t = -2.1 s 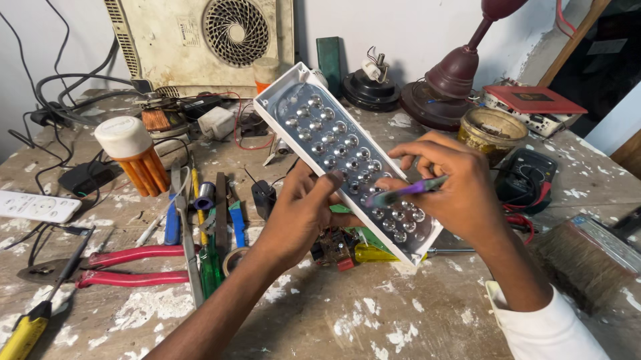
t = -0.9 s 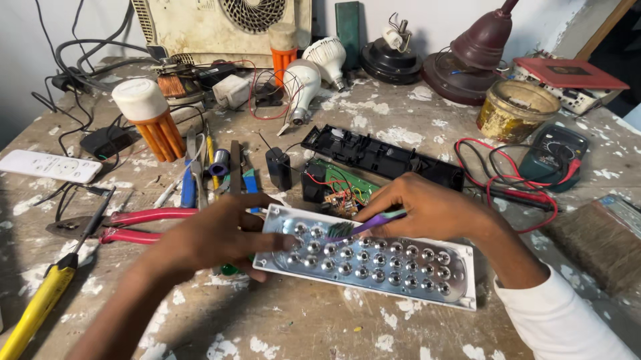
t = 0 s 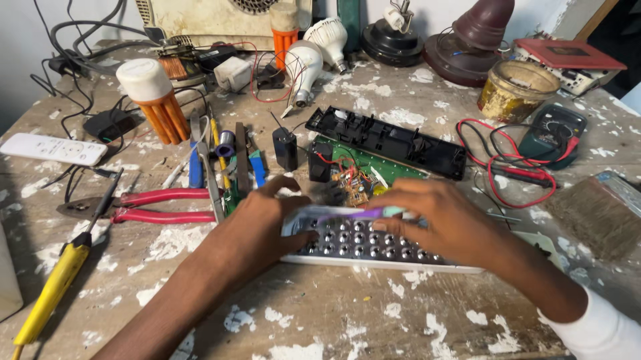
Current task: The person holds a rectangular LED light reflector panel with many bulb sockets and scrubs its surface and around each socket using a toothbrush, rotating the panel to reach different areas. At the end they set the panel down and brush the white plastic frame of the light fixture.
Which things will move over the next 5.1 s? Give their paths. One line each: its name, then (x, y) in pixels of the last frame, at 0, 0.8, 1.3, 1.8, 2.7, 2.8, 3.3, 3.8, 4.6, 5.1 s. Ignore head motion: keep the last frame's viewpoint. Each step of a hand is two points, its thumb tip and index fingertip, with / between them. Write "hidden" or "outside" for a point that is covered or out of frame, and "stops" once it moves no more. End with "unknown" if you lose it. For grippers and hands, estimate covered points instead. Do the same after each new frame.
purple toothbrush: (379, 212) (362, 232) (358, 231) (362, 227) (366, 230) (378, 233) (363, 222) (409, 225) (413, 228) (387, 227)
left hand: (310, 237)/(315, 202) (305, 281)/(311, 202) (299, 247)/(303, 214) (301, 244)/(305, 217) (297, 246)/(302, 215) (299, 245)/(303, 216) (300, 242)/(311, 207) (294, 248)/(304, 230) (282, 256)/(283, 243) (288, 248)/(287, 232)
right hand: (381, 230)/(373, 210) (382, 246)/(357, 222) (383, 240)/(357, 229) (389, 240)/(355, 222) (403, 239)/(361, 230) (415, 242)/(374, 230) (396, 231)/(358, 221) (445, 240)/(410, 225) (458, 245)/(415, 233) (420, 242)/(377, 225)

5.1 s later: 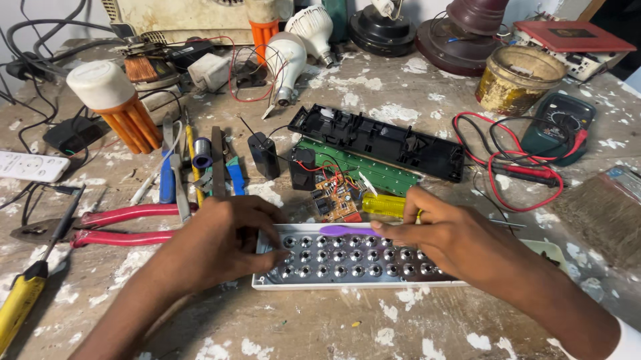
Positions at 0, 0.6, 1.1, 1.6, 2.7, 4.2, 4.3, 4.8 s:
white-framed LED reflector panel: (365, 256) (367, 254) (368, 254) (368, 255) (370, 253) (378, 255) (378, 255) (373, 253)
purple toothbrush: (382, 232) (442, 230) (415, 230) (427, 236) (400, 239) (384, 238) (403, 239) (372, 242)
left hand: (276, 260)/(275, 242) (291, 259)/(284, 242) (303, 261)/(311, 230) (298, 263)/(298, 239) (298, 263)/(297, 239) (272, 254)/(278, 245) (273, 256)/(276, 247) (295, 264)/(296, 237)
right hand: (418, 247)/(371, 231) (487, 244)/(441, 230) (448, 246)/(414, 229) (466, 252)/(428, 242) (450, 247)/(395, 236) (429, 248)/(383, 244) (441, 250)/(399, 242) (413, 255)/(365, 244)

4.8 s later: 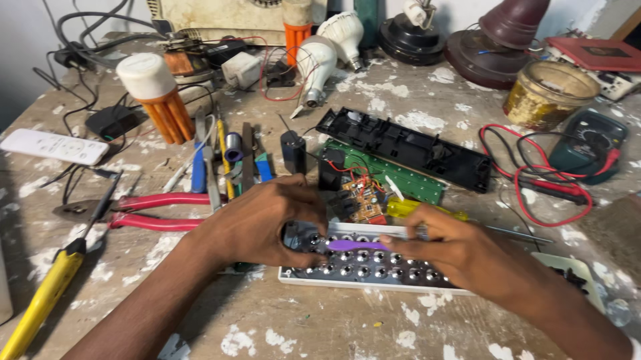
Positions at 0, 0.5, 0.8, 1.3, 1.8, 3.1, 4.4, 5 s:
white-framed LED reflector panel: (392, 257) (385, 259) (384, 260) (384, 260) (384, 259) (380, 259) (371, 260) (367, 262)
purple toothbrush: (390, 247) (457, 255) (434, 253) (441, 255) (448, 244) (471, 248) (507, 254) (479, 252)
left hand: (313, 262)/(316, 236) (306, 263)/(305, 241) (316, 271)/(313, 237) (314, 273)/(320, 243) (312, 265)/(319, 242) (333, 266)/(315, 231) (314, 261)/(326, 239) (301, 263)/(324, 237)
right hand: (429, 263)/(382, 248) (514, 276)/(451, 255) (480, 274)/(426, 252) (490, 276)/(440, 263) (487, 262)/(446, 242) (513, 269)/(471, 249) (538, 276)/(506, 253) (513, 277)/(483, 249)

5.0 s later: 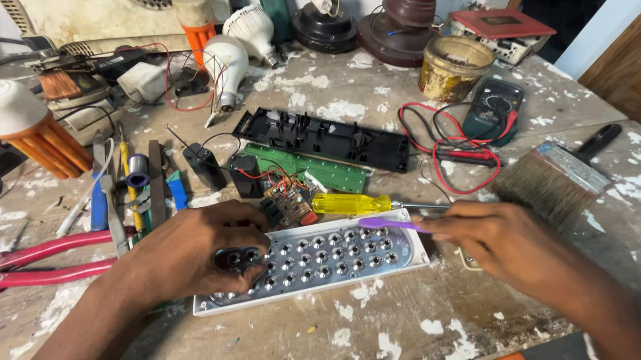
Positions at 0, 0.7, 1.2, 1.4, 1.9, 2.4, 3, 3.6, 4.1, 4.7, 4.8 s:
white-framed LED reflector panel: (314, 261) (314, 262) (316, 262) (316, 262) (319, 262) (320, 261) (322, 260) (323, 259) stops
purple toothbrush: (419, 227) (449, 241) (390, 248) (413, 240) (409, 232) (386, 237) (360, 239) (369, 229) (350, 233) (292, 253) (287, 256)
left hand: (245, 278)/(265, 245) (293, 287)/(304, 255) (295, 290)/(312, 238) (294, 288)/(313, 237) (288, 293)/(315, 216) (290, 290)/(318, 219) (271, 226)/(308, 201) (263, 201)/(305, 188) (254, 182)/(305, 193) (257, 192)/(302, 190) (267, 204)/(307, 191)
right hand: (451, 245)/(421, 224) (501, 239)/(457, 232) (450, 251)/(396, 242) (458, 238)/(417, 233) (462, 240)/(421, 227) (430, 241)/(387, 235) (397, 248)/(360, 234) (417, 236)/(374, 224) (396, 243)/(350, 230) (333, 258)/(290, 250) (333, 265)/(291, 255)

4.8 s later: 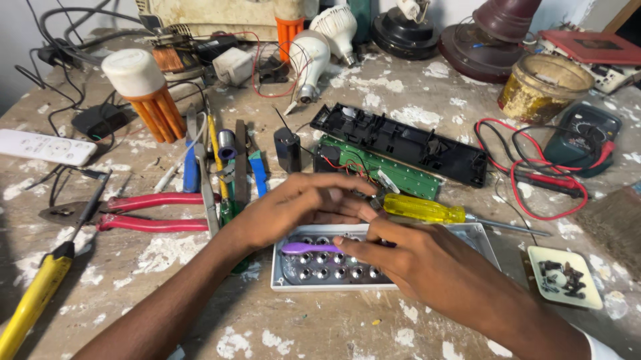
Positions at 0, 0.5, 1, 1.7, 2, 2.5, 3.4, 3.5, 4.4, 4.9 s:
purple toothbrush: (342, 249) (358, 258) (363, 258) (362, 259) (380, 260) (349, 261) (393, 247) (410, 246) (385, 250) (397, 245)
left hand: (335, 195)/(372, 189) (311, 236)/(315, 226) (289, 251)/(272, 226) (287, 255)/(267, 235) (293, 255)/(272, 236) (294, 253)/(277, 236) (294, 255)/(272, 237) (294, 256)/(270, 237) (293, 254)/(269, 239) (289, 259)/(305, 241)
right hand: (385, 267)/(346, 249) (389, 275)/(359, 258) (401, 271)/(372, 263) (408, 271)/(364, 258) (418, 274)/(383, 258) (393, 269)/(344, 261) (443, 252)/(403, 243) (457, 250)/(417, 241) (427, 262)/(385, 246) (439, 259)/(398, 238)

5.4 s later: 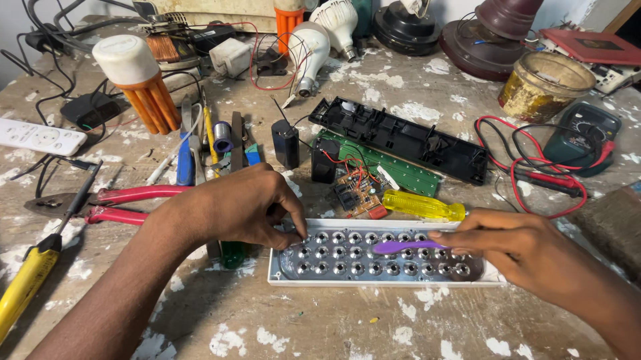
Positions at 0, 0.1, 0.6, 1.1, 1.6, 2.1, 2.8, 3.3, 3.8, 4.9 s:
white-framed LED reflector panel: (382, 253) (383, 252) (374, 255) (375, 255) (374, 255) (372, 255) (371, 256) (371, 256) (373, 257) (366, 258)
purple toothbrush: (436, 244) (442, 243) (406, 243) (439, 247) (412, 254) (467, 256) (461, 251) (460, 246) (417, 246) (506, 247)
left hand: (284, 250)/(307, 233) (291, 251)/(303, 236) (321, 261)/(318, 244) (317, 262)/(309, 246) (315, 259)/(305, 246) (314, 259)/(305, 247) (317, 263)/(298, 244) (316, 263)/(295, 245) (329, 264)/(322, 241) (326, 261)/(344, 243)
right hand: (481, 254)/(441, 237) (483, 252)/(446, 235) (453, 256)/(411, 239) (477, 261)/(441, 243) (451, 265)/(408, 252) (507, 264)/(464, 250) (505, 261)/(458, 244) (497, 257)/(458, 241) (462, 260)/(412, 243) (554, 262)/(508, 242)

